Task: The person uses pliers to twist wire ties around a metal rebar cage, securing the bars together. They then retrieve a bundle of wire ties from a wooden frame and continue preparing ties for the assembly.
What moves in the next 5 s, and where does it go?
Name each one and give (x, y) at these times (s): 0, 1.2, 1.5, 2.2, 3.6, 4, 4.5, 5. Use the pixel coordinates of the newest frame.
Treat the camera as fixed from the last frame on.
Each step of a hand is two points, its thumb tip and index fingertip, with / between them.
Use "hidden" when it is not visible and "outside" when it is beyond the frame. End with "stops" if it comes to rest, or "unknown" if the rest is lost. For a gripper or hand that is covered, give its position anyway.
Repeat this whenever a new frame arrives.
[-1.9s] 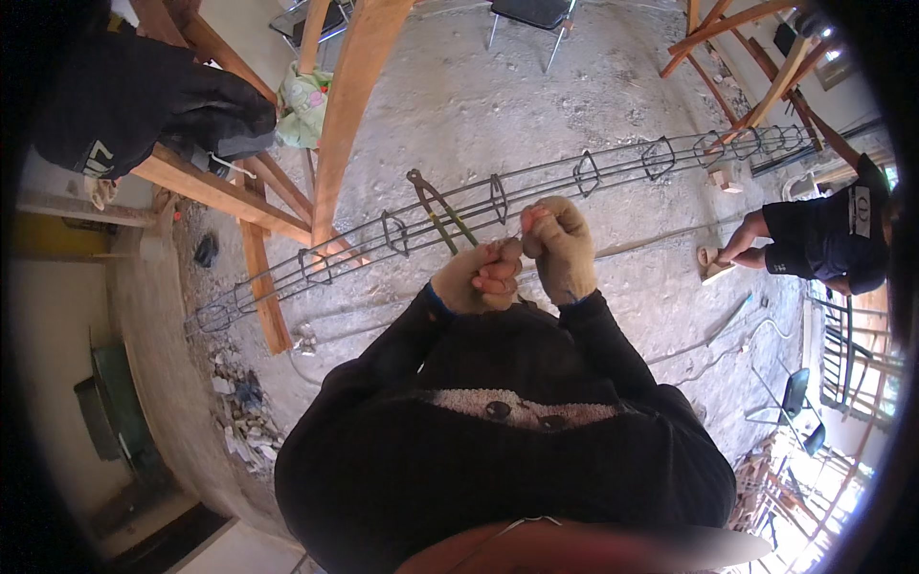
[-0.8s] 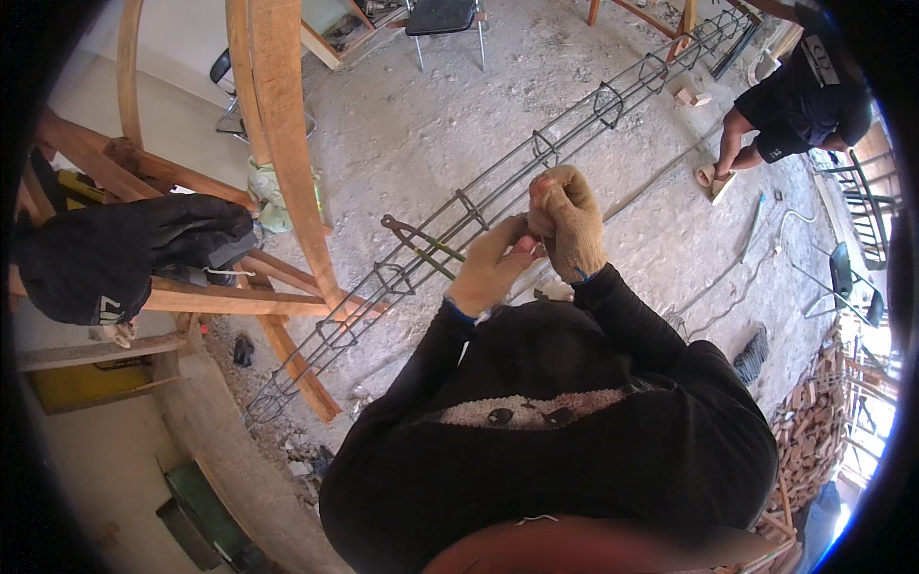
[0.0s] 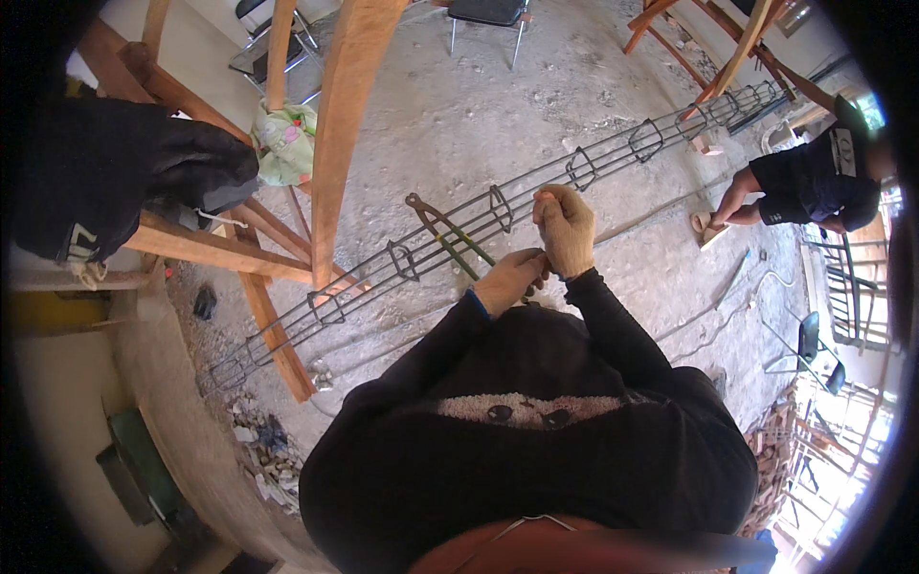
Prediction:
thin wire tie: (546, 247) (573, 151) (559, 153) (539, 203) (506, 197) (499, 197) (497, 198) (497, 190)
left hand: (543, 260)/(550, 268) (502, 201)/(507, 193) (539, 179)/(550, 179) (535, 214)/(533, 211) (521, 206)/(524, 205) (501, 212)/(505, 210) (517, 228)/(510, 207) (513, 221)/(517, 200)
right hand: (548, 194)/(536, 195) (602, 79)/(588, 93) (585, 73)/(576, 86) (522, 130)/(509, 137) (490, 185)/(498, 191) (487, 179)/(486, 181) (484, 180)/(483, 184) (483, 181)/(491, 187)

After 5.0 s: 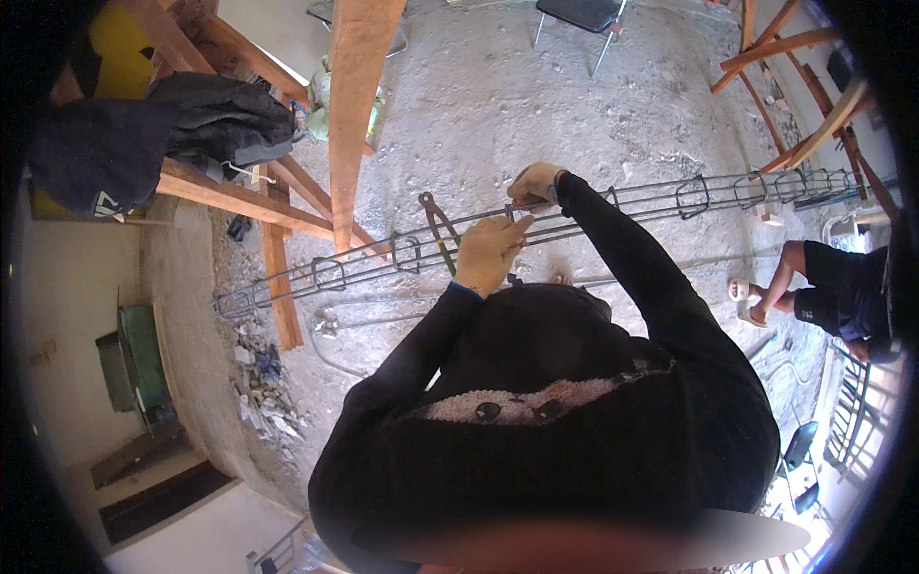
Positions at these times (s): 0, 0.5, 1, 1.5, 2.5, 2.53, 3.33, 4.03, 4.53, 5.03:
thin wire tie: (517, 207) (517, 207) (516, 207) (516, 207) (507, 201) (506, 201) (504, 194) (506, 207) (496, 217) (507, 212)
left hand: (519, 244)/(529, 225) (555, 234)/(556, 227) (561, 233)/(550, 225) (534, 237)/(537, 228) (498, 204)/(504, 202) (498, 206)/(504, 204) (492, 179)/(489, 183) (495, 196)/(486, 196) (488, 222)/(478, 223) (512, 231)/(501, 235)
right hand: (509, 192)/(517, 199) (530, 195)/(527, 197) (532, 194)/(523, 191) (512, 195)/(513, 195) (513, 197)/(511, 191) (512, 197)/(511, 191) (512, 202)/(512, 192) (509, 216)/(512, 200) (508, 212)/(510, 202) (507, 208)/(510, 200)

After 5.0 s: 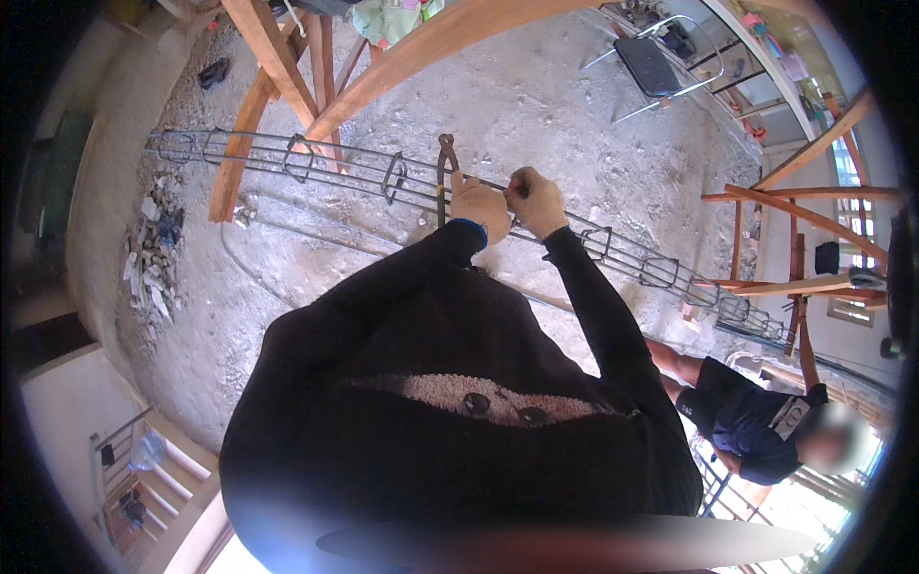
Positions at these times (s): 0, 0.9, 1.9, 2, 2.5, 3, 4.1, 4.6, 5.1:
thin wire tie: (507, 194) (514, 186) (519, 189) (516, 187) (521, 188) (523, 190) (517, 183) (505, 172) (509, 178)
left hand: (502, 212)/(488, 210) (514, 195)/(501, 192) (524, 159)/(513, 155) (511, 168)/(508, 157) (520, 178)/(516, 176) (518, 184)/(516, 181) (514, 174)/(497, 161) (496, 173)/(505, 161) (496, 173)/(488, 164)
right hand: (510, 190)/(516, 185) (523, 183)/(517, 170) (525, 189)/(528, 186) (526, 187)/(530, 186) (534, 187)/(538, 187) (522, 183)/(524, 181) (521, 195)/(526, 179) (502, 183)/(511, 182) (497, 179)/(501, 177)

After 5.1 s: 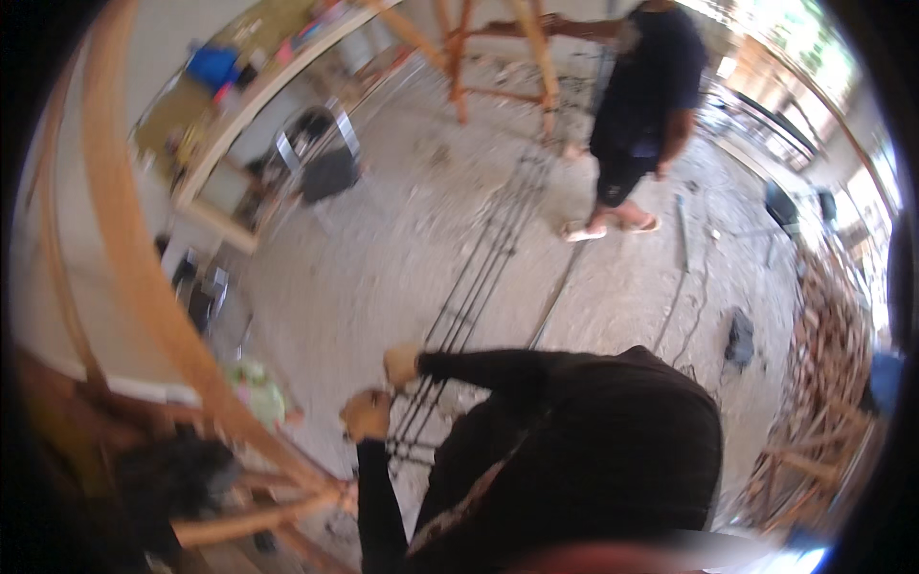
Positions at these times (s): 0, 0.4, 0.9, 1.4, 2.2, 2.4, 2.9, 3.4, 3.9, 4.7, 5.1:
green-handled pliers: (406, 452) (406, 452) (406, 452) (391, 439) (391, 384) (406, 389) (382, 341) (378, 353) (379, 371) (364, 363) (358, 369)
left hand: (386, 394)/(380, 395) (389, 381)/(392, 388) (388, 439)/(374, 453) (401, 442)/(398, 452) (375, 426)/(367, 409) (382, 398)/(366, 378) (328, 333)/(336, 326) (331, 359)/(337, 356) (331, 379)/(337, 372) (329, 355)/(334, 348) (325, 367)/(331, 358)
right hand: (398, 384)/(398, 377) (403, 374)/(413, 367) (405, 340)/(406, 337) (429, 416)/(421, 410) (372, 353)/(379, 366) (371, 342)/(381, 356) (373, 263)/(371, 284) (361, 290)/(361, 304) (348, 313)/(353, 329) (328, 334)/(319, 348) (310, 347)/(300, 357)

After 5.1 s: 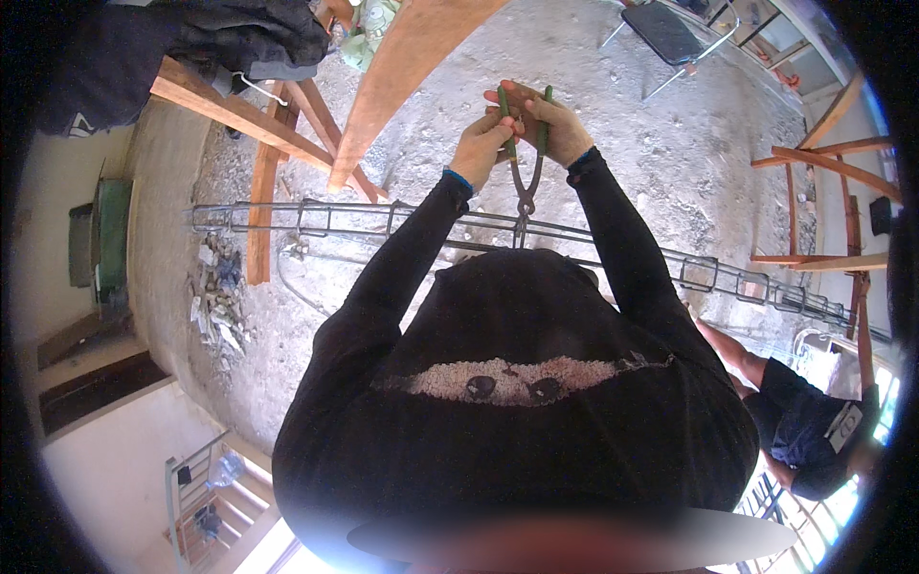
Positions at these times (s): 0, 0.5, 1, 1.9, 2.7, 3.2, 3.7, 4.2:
green-handled pliers: (526, 161) (533, 163) (539, 161) (548, 170) (542, 159) (536, 162) (545, 164) (550, 169)
left hand: (507, 120)/(518, 120) (527, 117)/(535, 123) (541, 123)/(545, 133) (558, 164)/(539, 142) (556, 167)/(551, 180) (530, 154)/(534, 168) (535, 162)/(543, 173) (545, 173)/(547, 177)
right hand: (531, 98)/(504, 85) (542, 100)/(516, 89) (549, 98)/(532, 99) (562, 103)/(555, 112) (535, 112)/(550, 122) (534, 111)/(526, 107) (542, 123)/(539, 125) (558, 118)/(555, 118)

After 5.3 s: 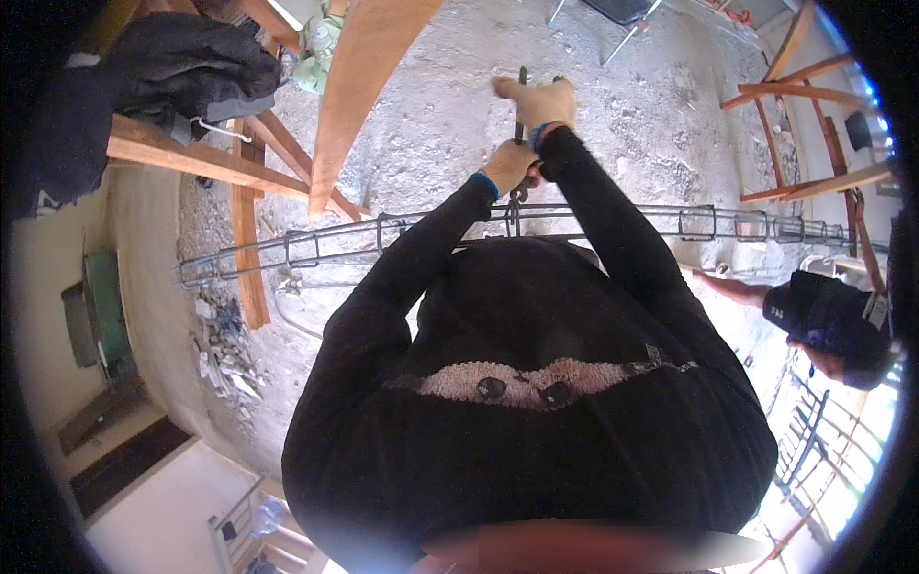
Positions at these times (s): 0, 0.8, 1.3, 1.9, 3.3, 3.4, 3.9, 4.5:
green-handled pliers: (520, 139) (535, 146) (535, 150) (537, 148) (538, 153) (534, 151) (531, 145) (528, 138)
left hand: (539, 156)/(542, 157) (524, 126)/(546, 146) (525, 123)/(534, 148) (513, 111)/(552, 165) (514, 115)/(530, 153) (539, 139)/(554, 169) stops
right hand: (501, 86)/(544, 89) (535, 95)/(537, 93) (544, 89)/(539, 95) (565, 78)/(532, 80) (543, 98)/(547, 89) (545, 100)/(542, 86) (530, 79)/(531, 90) (518, 84)/(541, 91)

